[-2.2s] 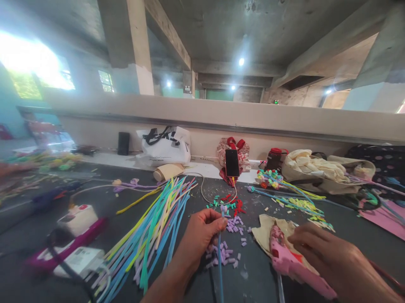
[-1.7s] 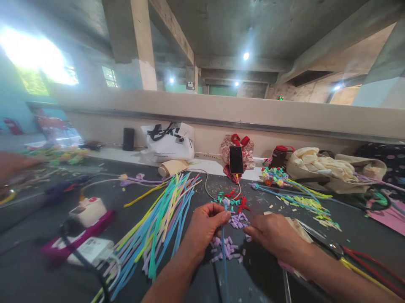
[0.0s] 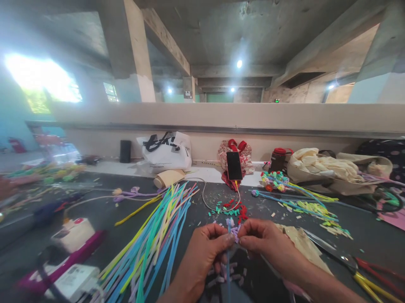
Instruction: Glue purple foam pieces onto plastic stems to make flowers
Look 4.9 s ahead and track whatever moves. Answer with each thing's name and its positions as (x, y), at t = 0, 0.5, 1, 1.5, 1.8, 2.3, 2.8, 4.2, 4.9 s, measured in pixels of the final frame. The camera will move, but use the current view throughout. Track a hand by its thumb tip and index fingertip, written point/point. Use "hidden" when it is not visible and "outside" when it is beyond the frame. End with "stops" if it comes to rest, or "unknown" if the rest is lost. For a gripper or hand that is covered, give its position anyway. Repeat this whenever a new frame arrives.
blue stem with purple flower head: (228, 255) (230, 255) (230, 257) (228, 255) (228, 254) (235, 245) (236, 247) (234, 241) (239, 240)
left hand: (236, 235)/(228, 240) (239, 236)/(233, 242) (239, 234)/(232, 246) (236, 232)/(230, 246) (238, 233)/(231, 246) (235, 245)/(236, 255) (236, 252)/(237, 262) (235, 242)/(233, 250) (238, 242)/(240, 249)
right hand: (239, 242)/(241, 245) (238, 241)/(240, 247) (238, 240)/(238, 246) (238, 233)/(237, 240) (237, 238)/(237, 242) (254, 227)/(255, 235) (249, 238)/(250, 244) (253, 222)/(244, 223) (252, 235)/(250, 236)

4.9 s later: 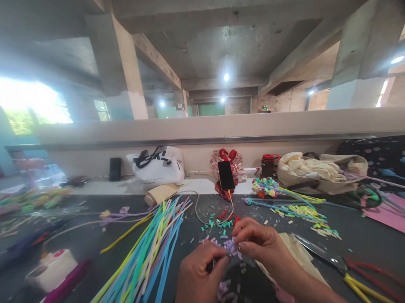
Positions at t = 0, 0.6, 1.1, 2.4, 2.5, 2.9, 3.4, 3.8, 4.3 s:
blue stem with purple flower head: (228, 255) (227, 255) (229, 254) (231, 265) (231, 265) (232, 263) (222, 263) (222, 266) (227, 263)
left hand: (228, 257)/(230, 265) (225, 258)/(228, 263) (229, 261)/(229, 268) (231, 266)/(234, 275) (232, 266)/(235, 274) (233, 264)/(235, 270) (226, 254)/(225, 263) (226, 258)/(221, 267) (224, 263)/(224, 270)
right hand: (239, 248)/(237, 250) (237, 250)/(235, 253) (241, 257)/(232, 238) (238, 263)/(234, 262) (238, 262)/(234, 263) (235, 265)/(231, 255) (242, 231)/(243, 236) (239, 235)/(240, 249) (234, 266)/(228, 251)

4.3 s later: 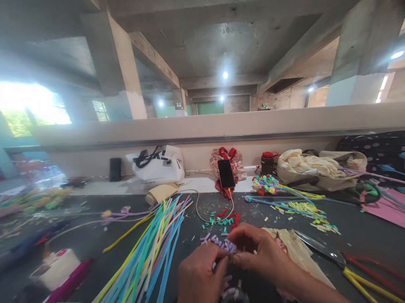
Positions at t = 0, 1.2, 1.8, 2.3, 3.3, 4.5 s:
blue stem with purple flower head: (228, 258) (226, 255) (221, 258) (218, 265) (236, 270) (237, 271)
left hand: (225, 259)/(225, 266) (224, 255)/(224, 263) (225, 245)/(220, 253) (223, 251)/(216, 261) (239, 278)/(232, 281) (242, 277)/(232, 283)
right hand: (235, 261)/(229, 247) (235, 260)/(228, 240) (222, 274)/(230, 279) (224, 267)/(228, 275) (237, 283)/(230, 262) (236, 275)/(232, 268)

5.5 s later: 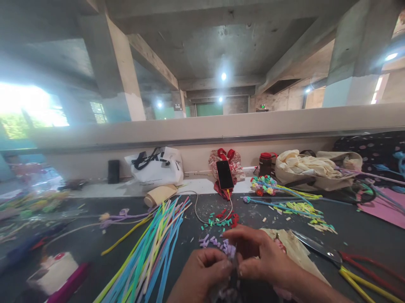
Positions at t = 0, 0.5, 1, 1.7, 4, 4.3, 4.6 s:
blue stem with purple flower head: (228, 265) (232, 265) (233, 266) (235, 268) (233, 269) stops
left hand: (233, 265)/(228, 276) (235, 262)/(231, 278) (238, 264)/(232, 283) (240, 277)/(230, 279) (231, 265)/(232, 287) (234, 264)/(232, 289) (236, 265)/(235, 289)
right hand: (236, 275)/(226, 244) (236, 273)/(229, 255) (238, 268)/(230, 261) (239, 277)/(228, 264) (240, 284)/(228, 255) (235, 274)/(229, 261) (239, 269)/(229, 266)

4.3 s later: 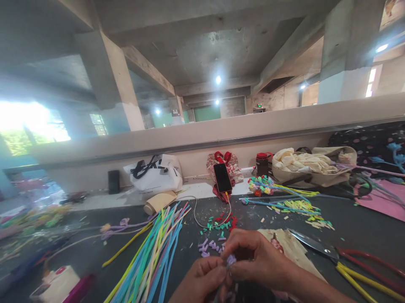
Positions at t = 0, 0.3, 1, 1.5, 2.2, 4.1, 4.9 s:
blue stem with purple flower head: (227, 273) (228, 275) (224, 263) (229, 269) (212, 269) (177, 299) (201, 283)
left hand: (227, 267)/(227, 292) (229, 268)/(229, 292) (225, 270)/(218, 277) (234, 271)/(226, 282) (220, 256)/(213, 266) (191, 239)/(194, 243) (217, 249)/(214, 260)
right hand: (230, 277)/(223, 265) (234, 272)/(224, 269) (237, 275)/(224, 253) (234, 273)/(226, 264) (229, 264)/(221, 242) outside (234, 237)/(229, 243)

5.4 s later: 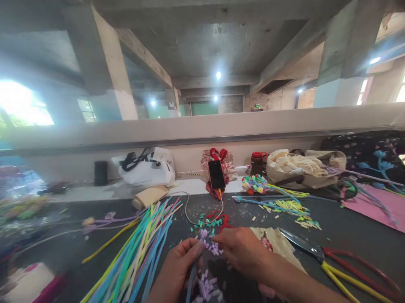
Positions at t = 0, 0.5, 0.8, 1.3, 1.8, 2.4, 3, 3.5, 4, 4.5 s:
pink hot glue gun: (268, 248) (268, 248) (268, 248) (268, 248) (268, 248) (268, 248) (268, 248) (273, 269) (281, 265) (320, 209)
blue stem with purple flower head: (193, 269) (196, 272) (194, 274) (188, 275) (178, 282) (175, 286) (177, 288) (194, 290) (235, 285) (238, 280)
left hand: (205, 242)/(201, 255) (207, 244)/(202, 253) (203, 244)/(201, 253) (199, 242)/(197, 251) (195, 240)/(191, 250) (197, 239)/(192, 250) (198, 241)/(195, 253) (213, 248)/(208, 257) (250, 246)/(244, 249) (251, 244)/(247, 251)
right hand: (225, 247)/(219, 256) (228, 240)/(219, 246) (225, 230)/(218, 238) (222, 223)/(225, 232) (230, 226)/(227, 233) (228, 233)/(225, 240) (283, 271)/(283, 269) (289, 278)/(280, 273) (296, 277)/(288, 273) (324, 211)/(303, 208)

